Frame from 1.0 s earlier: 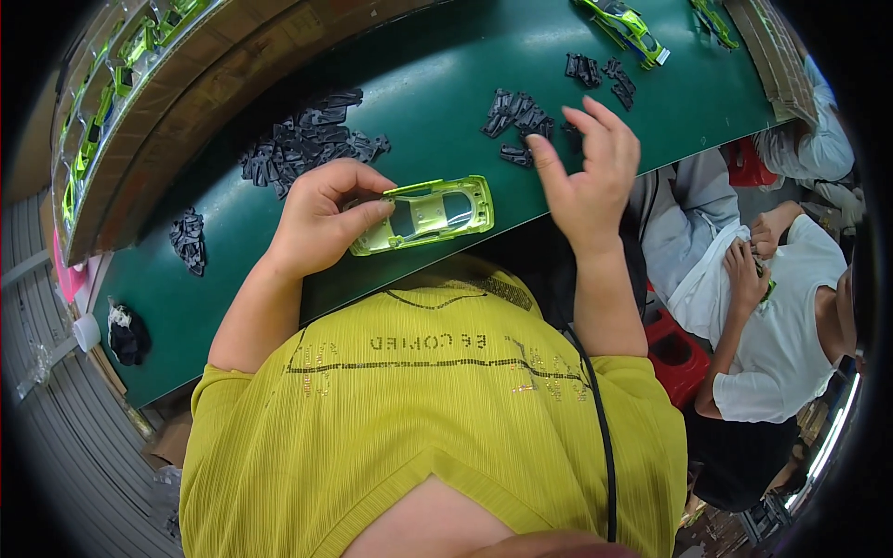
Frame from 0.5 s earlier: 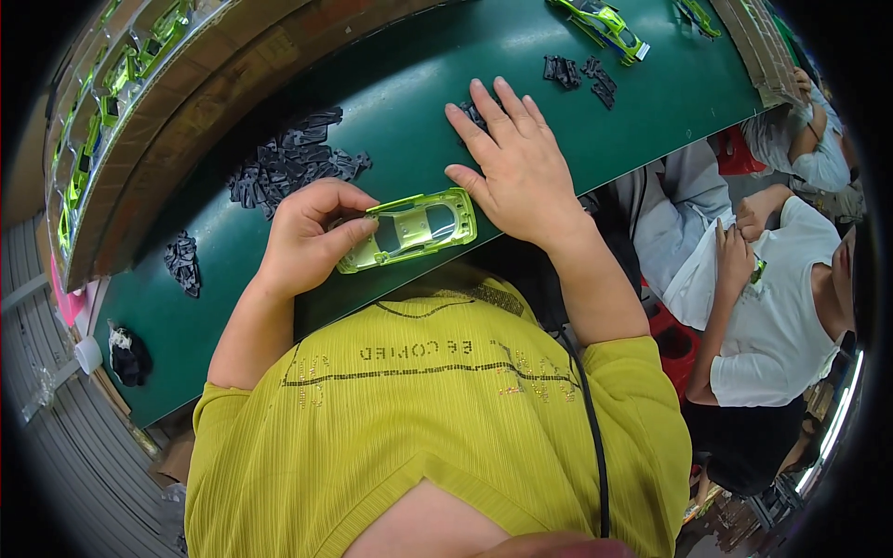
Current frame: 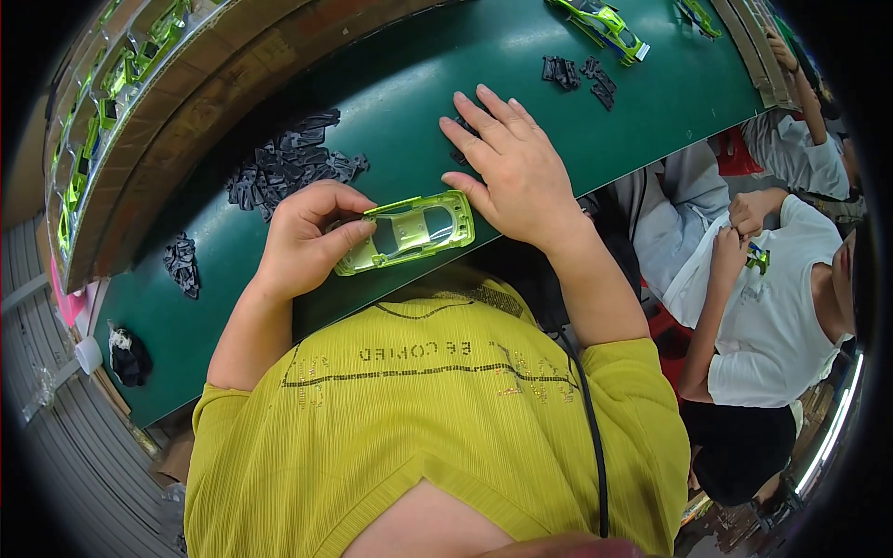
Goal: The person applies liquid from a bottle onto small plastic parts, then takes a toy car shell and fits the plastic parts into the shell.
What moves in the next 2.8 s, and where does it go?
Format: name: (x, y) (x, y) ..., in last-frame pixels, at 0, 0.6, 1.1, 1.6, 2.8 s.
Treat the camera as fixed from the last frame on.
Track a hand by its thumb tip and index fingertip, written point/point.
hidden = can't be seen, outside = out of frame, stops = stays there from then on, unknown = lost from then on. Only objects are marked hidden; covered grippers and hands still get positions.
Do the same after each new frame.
right hand: (456, 173)/(456, 125) (595, 98)/(600, 84) (589, 79)/(574, 64) (581, 85)/(588, 72) (598, 106)/(607, 105)

